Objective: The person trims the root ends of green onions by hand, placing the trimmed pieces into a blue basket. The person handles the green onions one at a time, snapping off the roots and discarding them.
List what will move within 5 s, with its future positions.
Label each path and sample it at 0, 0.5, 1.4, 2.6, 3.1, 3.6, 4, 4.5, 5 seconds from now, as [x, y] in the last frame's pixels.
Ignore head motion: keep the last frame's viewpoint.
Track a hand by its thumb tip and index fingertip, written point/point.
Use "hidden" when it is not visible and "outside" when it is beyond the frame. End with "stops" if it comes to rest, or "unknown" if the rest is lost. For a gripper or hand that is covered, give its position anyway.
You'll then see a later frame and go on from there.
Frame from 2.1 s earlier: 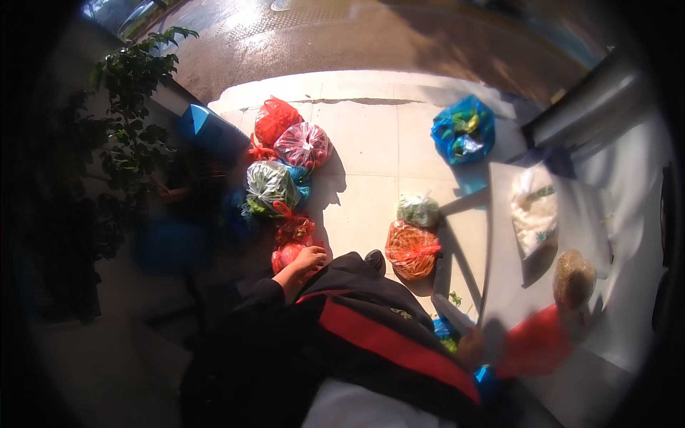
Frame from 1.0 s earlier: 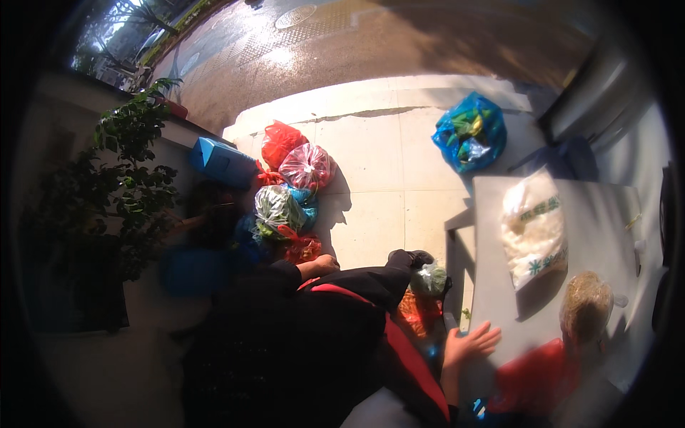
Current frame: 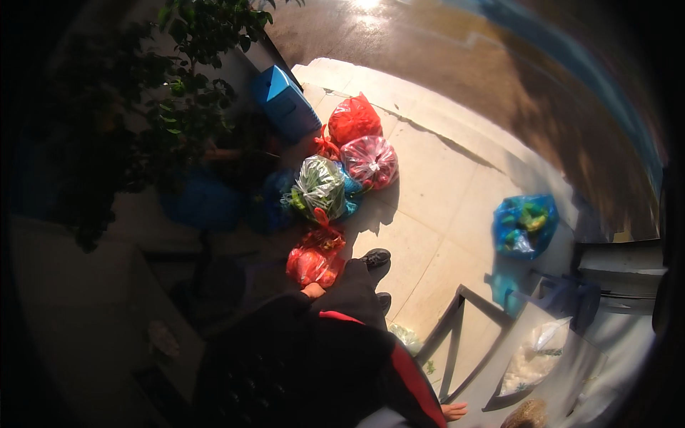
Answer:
left hand: [326, 298]/[323, 297] [326, 300]/[325, 299] [322, 246]/[319, 247] [412, 410]/[434, 418] [408, 408]/[435, 418] [417, 416]/[439, 420] outside outside outside
right hand: [454, 378]/[475, 379] [448, 343]/[459, 348] [453, 373]/[467, 380] [272, 380]/[275, 377] [257, 392]/[260, 389] outside outside stops

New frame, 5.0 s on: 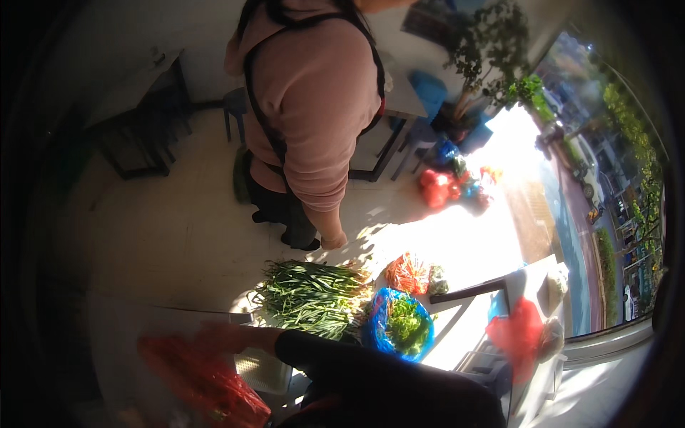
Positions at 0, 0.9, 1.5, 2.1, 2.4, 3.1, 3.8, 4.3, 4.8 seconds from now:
small knife with orange handle: [519, 403] [519, 403] [519, 403] [519, 403] [519, 403] [525, 402] [372, 318] hidden hidden
low blue plastic stool: [334, 398] [334, 398] [336, 400] hidden hidden hidden [338, 369] stops
left hand: [226, 420]/[211, 416] [348, 392]/[342, 379] [345, 410]/[344, 394] [342, 383]/[339, 371] [340, 365]/[337, 354] [310, 379]/[307, 374] [336, 324]/[337, 324] [324, 305]/[330, 304] [337, 306]/[338, 309]
right hand: [224, 356]/[200, 347] [383, 400]/[379, 401] [345, 426]/[334, 427] [326, 371]/[325, 368] [359, 372]/[357, 365] [520, 401]/[524, 401] [367, 324]/[364, 325] [347, 321]/[345, 321] [372, 311]/[369, 312]

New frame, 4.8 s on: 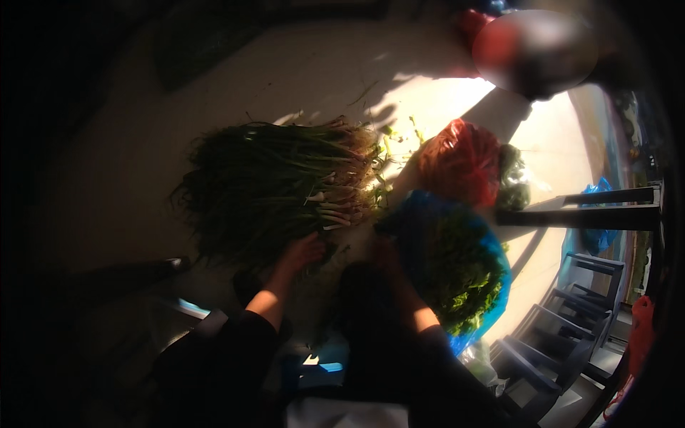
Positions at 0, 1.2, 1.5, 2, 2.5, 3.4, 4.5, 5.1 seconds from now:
small knife with orange handle: hidden [348, 250] [343, 256] [337, 264] [348, 267] [339, 271] [356, 269] [342, 269]
green onion: hidden hidden [297, 255] [304, 273] [296, 264] hidden hidden hidden
green onion: hidden hidden hidden hidden hidden hidden [301, 247] [301, 261]
left hand: [313, 233]/[318, 237] [314, 244]/[318, 241] [317, 253]/[319, 248] [331, 270]/[333, 266] [335, 263]/[334, 254] [329, 266]/[331, 262] [337, 259]/[335, 251] [331, 270]/[335, 265]
right hand: [383, 237]/[378, 238] [341, 250]/[337, 257] [340, 257]/[342, 268] [338, 266]/[335, 275] [359, 257]/[350, 277] [340, 266]/[338, 278] [355, 261]/[349, 271] [340, 266]/[338, 280]

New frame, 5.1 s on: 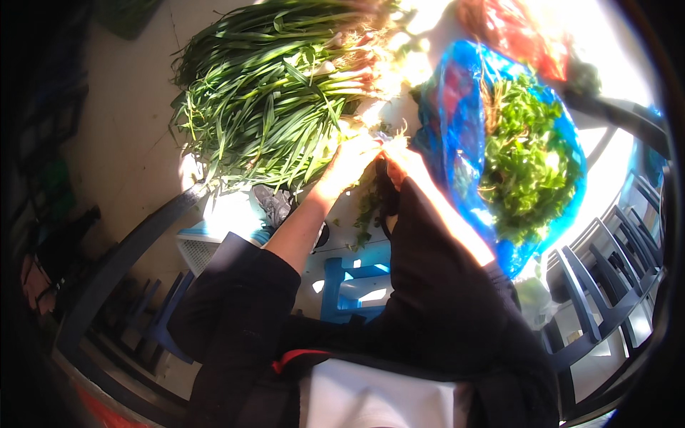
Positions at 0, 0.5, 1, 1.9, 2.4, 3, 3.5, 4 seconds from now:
green onion: hidden [321, 115] [329, 129] hidden hidden hidden hidden hidden
green onion: hidden hidden hidden hidden hidden [323, 102] [327, 135] hidden
left hand: [375, 152]/[380, 145] [349, 125]/[347, 120] [368, 143]/[375, 134] [365, 135]/[366, 132] [377, 139]/[375, 135] [357, 105]/[359, 98] [370, 142]/[375, 137] [369, 122]/[369, 111]
right hand: [384, 146]/[383, 165] [393, 138]/[389, 158] [377, 139]/[373, 150] [372, 138]/[372, 150] [379, 138]/[379, 155] [388, 135]/[387, 157] [381, 139]/[382, 158] [398, 132]/[393, 155]

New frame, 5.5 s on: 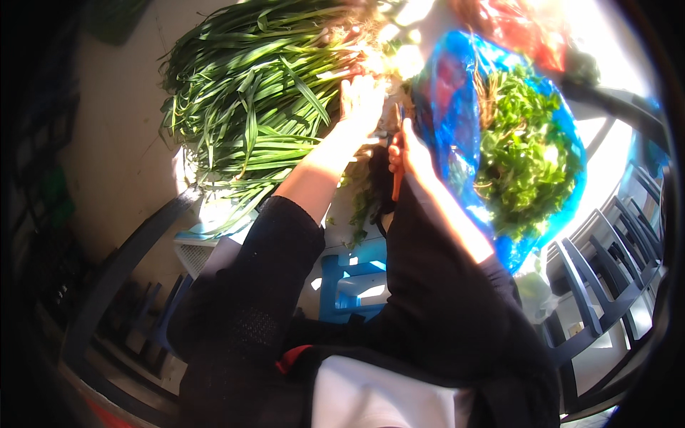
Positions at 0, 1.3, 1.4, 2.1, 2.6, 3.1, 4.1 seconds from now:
small knife with orange handle: [400, 137] [383, 134] [382, 130] [401, 128] [405, 129] [379, 125] [384, 130]
green onion: [342, 91] [330, 121] [329, 125] hidden hidden hidden hidden
green onion: hidden hidden hidden hidden [331, 102] [326, 127] hidden
left hand: [379, 97]/[378, 86] [372, 123]/[374, 111] [363, 134]/[373, 119] [386, 95]/[373, 94] [370, 106]/[362, 97] [377, 132]/[376, 125] [374, 131]/[377, 123]
right hand: [409, 117]/[397, 141] [385, 128]/[385, 143] [377, 131]/[377, 143] [404, 118]/[398, 142] [399, 121]/[394, 141] [381, 129]/[375, 142] [384, 126]/[378, 142]

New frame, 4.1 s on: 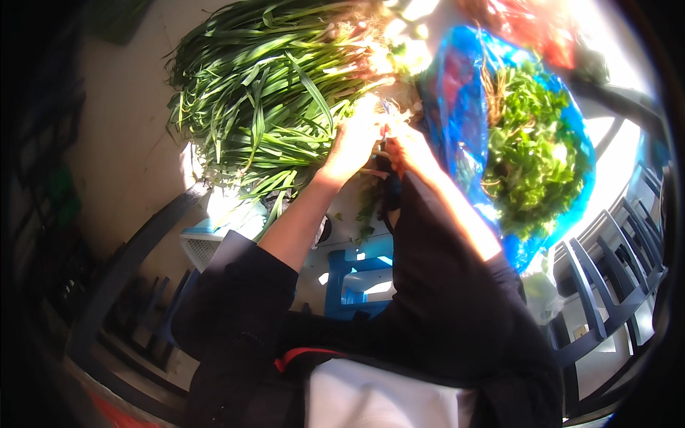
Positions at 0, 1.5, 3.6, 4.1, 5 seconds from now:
small knife with orange handle: [390, 126] [397, 123] [409, 132] [385, 129] [406, 139]
green onion: hidden hidden [331, 95] [328, 109] hidden
left hand: [380, 127]/[383, 120] [392, 131]/[394, 126] [371, 95]/[368, 91] [369, 115]/[372, 107] [388, 102]/[383, 93]
right hand: [390, 123]/[384, 138] [398, 124]/[388, 130] [420, 108]/[403, 140] [377, 115]/[377, 132] [407, 119]/[406, 143]

